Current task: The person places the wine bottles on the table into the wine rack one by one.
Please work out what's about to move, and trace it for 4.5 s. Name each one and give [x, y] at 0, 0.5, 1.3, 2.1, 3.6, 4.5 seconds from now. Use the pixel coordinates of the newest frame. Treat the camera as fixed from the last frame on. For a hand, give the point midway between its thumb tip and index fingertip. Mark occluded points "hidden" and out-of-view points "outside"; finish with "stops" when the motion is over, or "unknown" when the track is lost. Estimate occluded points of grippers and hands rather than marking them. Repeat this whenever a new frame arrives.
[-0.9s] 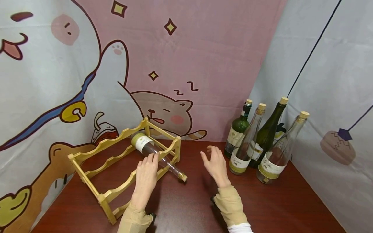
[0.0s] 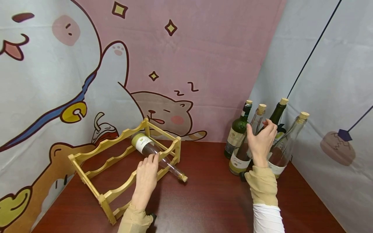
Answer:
clear wine bottle with white and yellow label: [245, 146] [245, 146] [244, 147] [244, 150] [243, 160] [236, 167]
right hand: [260, 122] [254, 120] [253, 121] [257, 125] [264, 137] [261, 145]

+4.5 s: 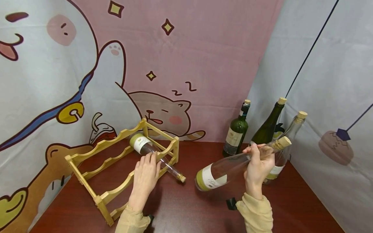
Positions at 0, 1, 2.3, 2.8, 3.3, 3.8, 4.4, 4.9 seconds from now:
clear wine bottle with white and yellow label: [233, 168] [219, 171] [211, 172] [210, 171] [206, 168] [203, 167] [203, 169] [202, 171]
left hand: [160, 158] [189, 169] [199, 181] [199, 182] [194, 179] [189, 177] stops
right hand: [259, 145] [250, 148] [242, 152] [244, 150] [232, 150] [247, 148] [247, 151] [236, 159]

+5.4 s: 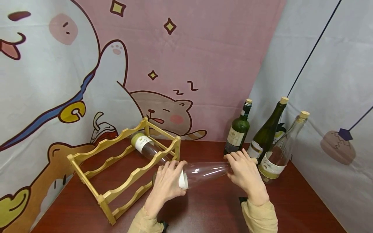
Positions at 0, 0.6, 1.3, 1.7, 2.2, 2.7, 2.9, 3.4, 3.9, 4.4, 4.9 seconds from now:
clear wine bottle with white and yellow label: [200, 173] [201, 177] [198, 177] [197, 177] [196, 178] [193, 178] [191, 178] [185, 179] [179, 179] [172, 180] [168, 180]
left hand: [187, 178] [189, 180] [186, 179] [186, 180] [159, 158] [151, 163] [151, 164] stops
right hand: [231, 166] [229, 179] [227, 181] [227, 182] [226, 182] [223, 182] [221, 182] [213, 183] [205, 185] [199, 187] [197, 188]

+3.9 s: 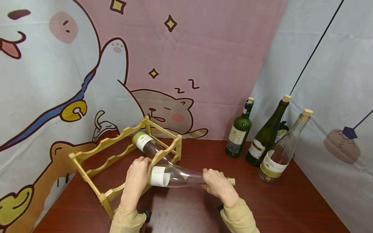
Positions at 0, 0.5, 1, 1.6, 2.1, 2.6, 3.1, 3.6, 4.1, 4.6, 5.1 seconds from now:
clear wine bottle with white and yellow label: [180, 178] [174, 179] [169, 179] [163, 179] [157, 177] [153, 175] [147, 173] [143, 171] [141, 169] stops
right hand: [207, 184] [201, 186] [198, 186] [188, 189] [180, 192] [174, 191] [168, 190] [163, 189] [159, 187] [156, 187] [154, 187]

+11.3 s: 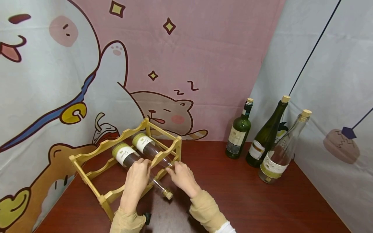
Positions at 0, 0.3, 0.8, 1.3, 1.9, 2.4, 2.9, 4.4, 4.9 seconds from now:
clear wine bottle with white and yellow label: [282, 151] [282, 151] [282, 151] [282, 151] [282, 151] [282, 151] [281, 152] [272, 155] [265, 156]
right hand: [171, 171] [182, 163] [206, 150] [240, 143] [277, 137] [301, 131] [294, 129] [285, 134] [279, 136]

